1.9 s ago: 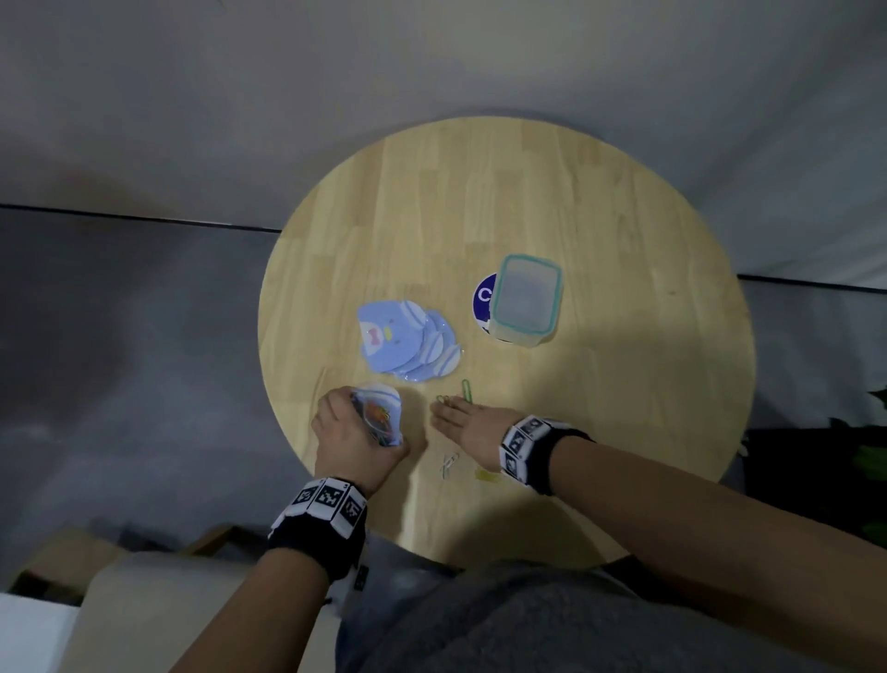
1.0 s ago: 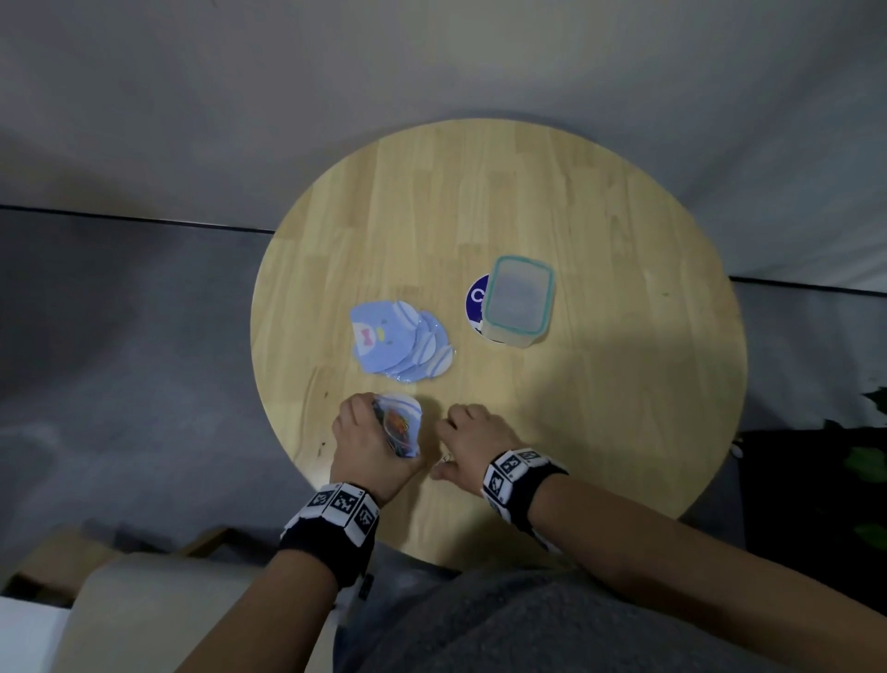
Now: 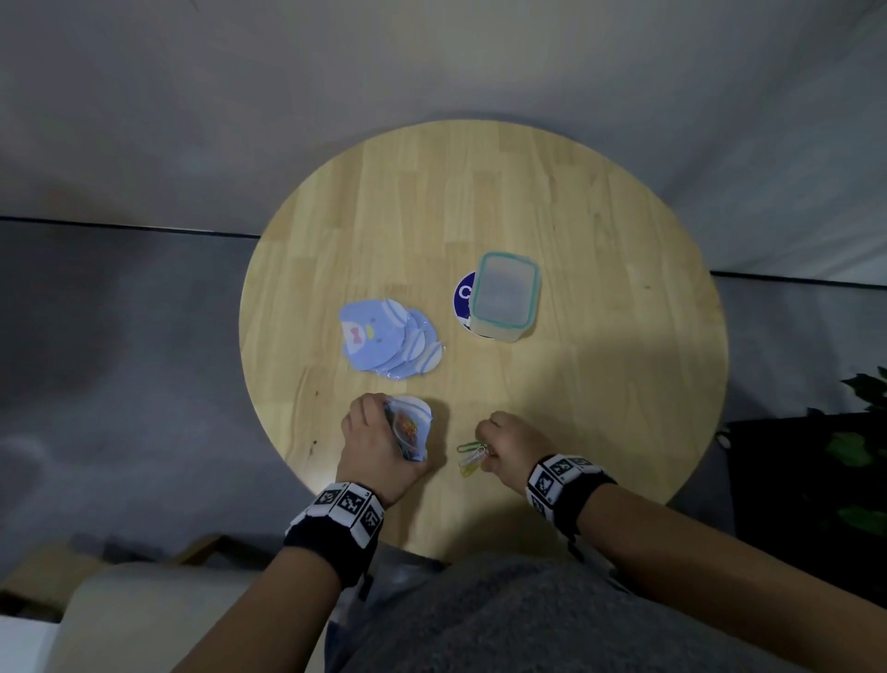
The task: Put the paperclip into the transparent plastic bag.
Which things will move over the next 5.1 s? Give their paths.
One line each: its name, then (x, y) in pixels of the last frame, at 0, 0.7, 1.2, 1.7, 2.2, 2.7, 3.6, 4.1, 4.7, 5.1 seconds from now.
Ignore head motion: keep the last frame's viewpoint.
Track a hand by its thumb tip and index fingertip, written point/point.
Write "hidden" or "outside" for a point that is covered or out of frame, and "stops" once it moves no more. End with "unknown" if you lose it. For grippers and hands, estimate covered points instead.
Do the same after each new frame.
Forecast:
transparent zip bag of paperclips: (409, 426) (415, 429) (424, 429) (433, 431) (462, 428) (437, 419) (435, 414) (420, 426) (411, 432) (453, 412)
green paperclip: (470, 447) (474, 452) (476, 461) (496, 434) hidden hidden hidden hidden hidden hidden
pink paperclip: hidden hidden hidden (505, 461) (505, 461) (505, 461) (497, 467) (463, 457) (457, 466) (466, 383)
left hand: (421, 460)/(389, 415) (425, 463)/(396, 417) (436, 460)/(403, 417) (443, 462)/(414, 416) (474, 453)/(443, 407) (451, 456)/(416, 411) (449, 445)/(415, 404) (434, 462)/(399, 414) (426, 468)/(388, 416) (474, 437)/(428, 398)
right hand: (486, 462)/(482, 436) (495, 455)/(494, 443) (500, 460)/(493, 447) (513, 437)/(510, 435) (491, 425)/(492, 422) (520, 410)/(499, 407) (521, 467)/(507, 458) (473, 478)/(470, 452) (479, 470)/(473, 464) (465, 391)/(463, 379)

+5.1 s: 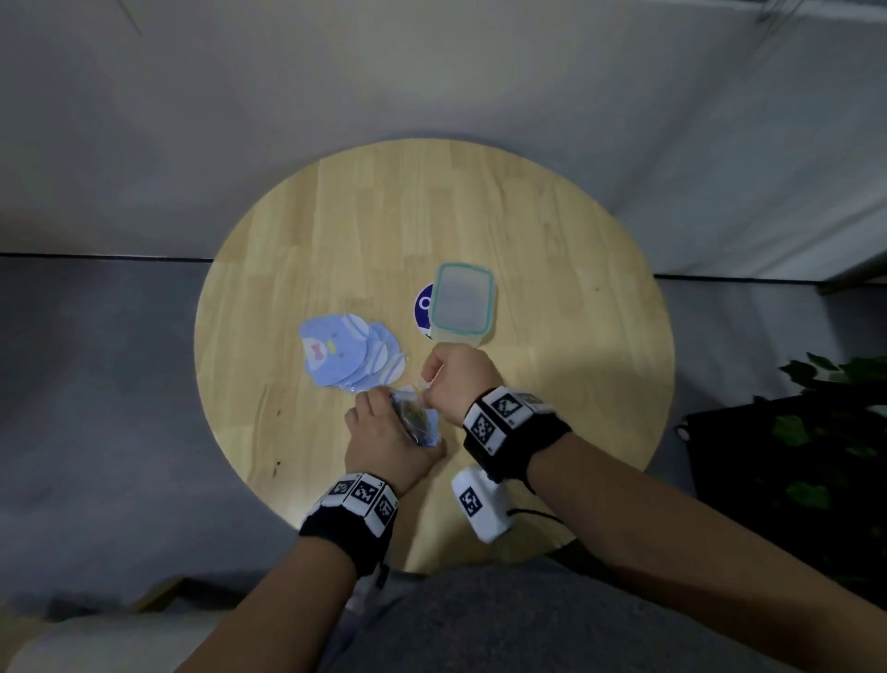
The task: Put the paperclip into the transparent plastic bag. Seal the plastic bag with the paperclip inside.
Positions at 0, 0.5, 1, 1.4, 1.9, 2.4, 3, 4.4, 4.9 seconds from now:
transparent zip bag of paperclips: (417, 419) (423, 383) (445, 365) (446, 376) (457, 386) (455, 389) (453, 387) (474, 351) (459, 372)
left hand: (440, 442)/(392, 407) (441, 412)/(406, 384) (462, 400)/(430, 355) (456, 408)/(447, 386) (471, 411)/(456, 402) (467, 395)/(457, 389) (458, 381)/(454, 383) (470, 335)/(470, 332) (463, 361)/(463, 357)
right hand: (427, 397)/(424, 384) (426, 409)/(449, 428) (460, 363)/(457, 359) (456, 370)/(447, 354) (451, 391)/(432, 384) (463, 375)/(444, 367) (466, 375)/(447, 371) (481, 326)/(486, 294) (468, 353)/(466, 336)

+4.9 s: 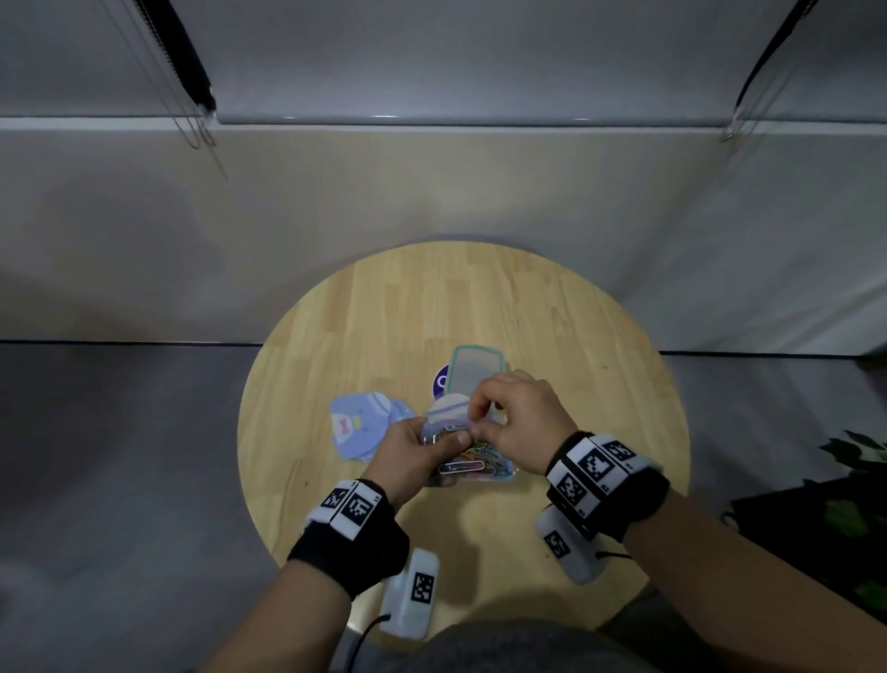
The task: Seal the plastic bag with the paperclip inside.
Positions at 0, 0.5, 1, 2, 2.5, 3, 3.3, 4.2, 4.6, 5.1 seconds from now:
transparent zip bag of paperclips: (464, 444) (453, 429) (469, 403) (509, 382) (539, 419) (559, 427) (568, 432) (550, 411) (549, 408) (547, 401)
left hand: (467, 434)/(469, 430) (462, 420)/(462, 423) (462, 403)/(466, 410) (476, 381)/(474, 373) (488, 392)/(477, 397) (498, 395)/(492, 400) (500, 394)/(492, 401) (477, 391)/(477, 393) (475, 392)/(471, 400) (494, 393)/(483, 401)
right hand: (471, 426)/(469, 411) (471, 407)/(469, 398) (469, 393)/(471, 392) (496, 380)/(502, 385) (501, 391)/(509, 396) (503, 398)/(510, 400) (504, 392)/(511, 397) (508, 413)/(516, 396) (518, 413)/(528, 403) (493, 393)/(496, 399)

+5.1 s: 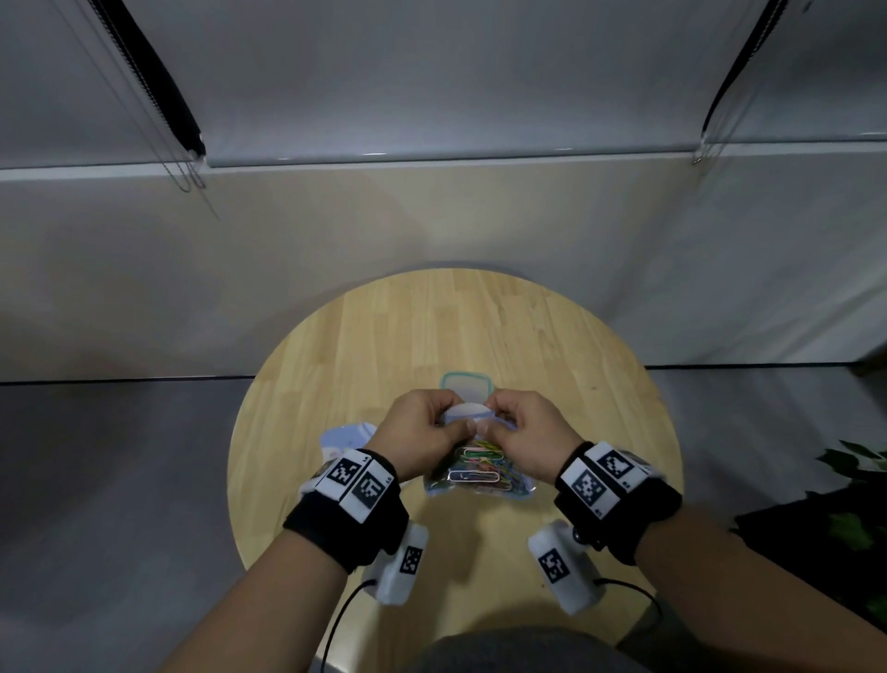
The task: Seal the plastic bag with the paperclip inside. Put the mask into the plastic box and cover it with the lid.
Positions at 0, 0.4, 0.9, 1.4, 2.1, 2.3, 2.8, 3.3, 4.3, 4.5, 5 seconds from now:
transparent zip bag of paperclips: (477, 457) (478, 455) (482, 459) (472, 483) (523, 476) (522, 465) stops
stack of blue masks: (346, 440) (346, 440) (346, 440) (346, 440) (346, 440) (346, 440) (346, 440) (346, 440) (362, 442) (371, 447) (383, 454)
clear lid with teal rim: (467, 390) (467, 390) (467, 390) (467, 390) (459, 423) (459, 465) (456, 489) (454, 494) (488, 519) (526, 547) (513, 573)
clear plastic box: (467, 394) (467, 394) (467, 394) (467, 394) (460, 431) (461, 474) (460, 500) (460, 508) (451, 525) stops
left hand: (476, 423)/(465, 432) (461, 423)/(453, 427) (467, 421)/(459, 428) (446, 458)/(433, 467) (472, 492)/(469, 447) (464, 505)/(455, 498) (443, 501)/(428, 491) (448, 521)/(435, 546) (359, 459)/(327, 441) (364, 461)/(353, 444) (382, 470)/(368, 463)
right hand: (475, 423)/(479, 429) (478, 423)/(483, 424) (471, 420)/(478, 434) (488, 455)/(512, 475) (534, 455)/(554, 476) (484, 462)/(492, 459) (479, 515)/(479, 512) (472, 472)/(472, 453) (517, 516)/(518, 495) (544, 527)/(547, 509) (533, 541)/(527, 529)

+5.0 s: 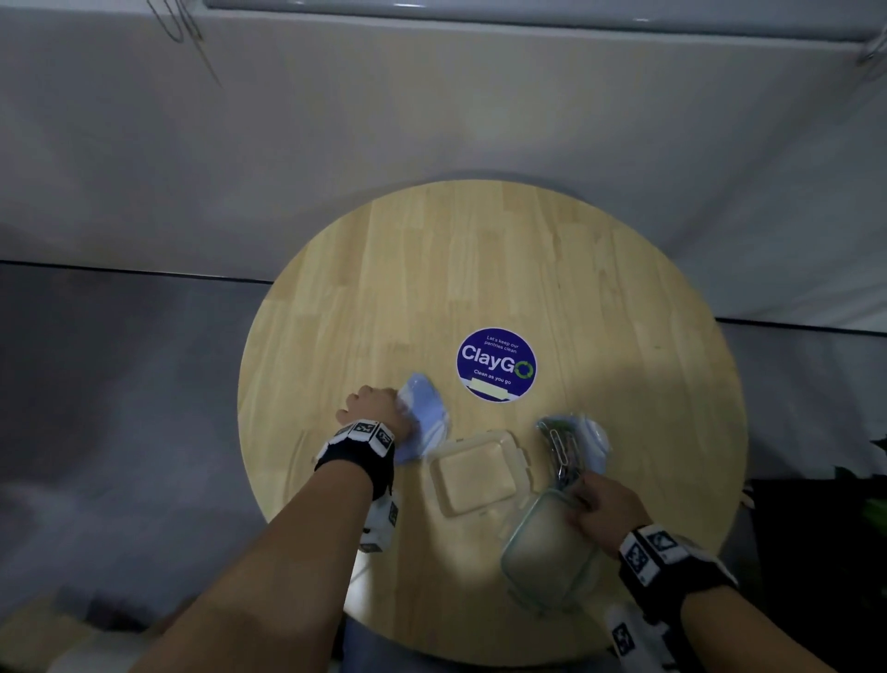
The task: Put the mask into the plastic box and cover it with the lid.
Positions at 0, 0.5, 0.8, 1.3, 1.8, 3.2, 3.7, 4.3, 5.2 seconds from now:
stack of blue masks: (421, 416) (456, 431) (484, 423) (493, 479) (500, 488) (499, 488) (493, 488) (457, 476) hidden
clear lid with teal rim: (550, 550) (543, 581) (543, 581) (543, 581) (543, 581) (543, 581) (535, 590) (522, 483) (463, 469)
clear plastic box: (478, 475) (478, 475) (478, 475) (478, 475) (478, 475) (475, 475) (472, 473) (459, 473) (463, 474)
left hand: (408, 415)/(393, 405) (450, 429)/(431, 414) (436, 413)/(438, 405) (442, 468)/(451, 444) (450, 472)/(450, 452) (490, 529)/(471, 499) (487, 522)/(471, 499) (473, 514)/(453, 509) (427, 472)/(420, 465)
right hand: (573, 514)/(568, 502) (476, 402)/(468, 372) (513, 405)/(500, 383) (515, 453)/(515, 433) (506, 522)/(495, 494) (562, 556)/(533, 541) (591, 601)/(532, 558) (550, 529)/(516, 430) (497, 518)/(461, 414)

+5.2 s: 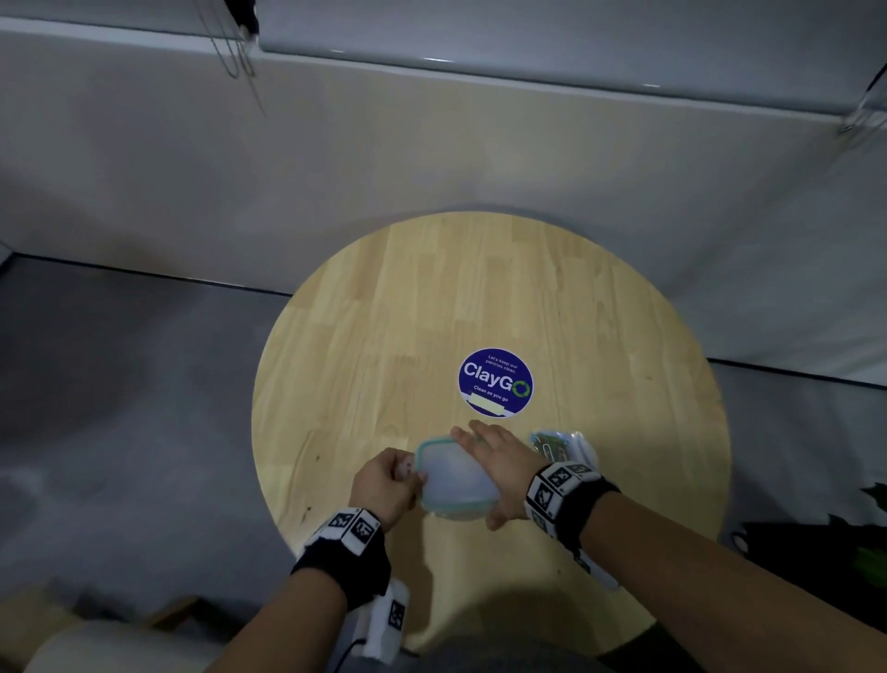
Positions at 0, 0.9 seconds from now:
clear lid with teal rim: (457, 473) (480, 470)
clear plastic box: (457, 483) (478, 480)
left hand: (423, 475)/(417, 468) (465, 494)/(451, 418)
right hand: (486, 523)/(459, 423) (502, 466)/(507, 427)

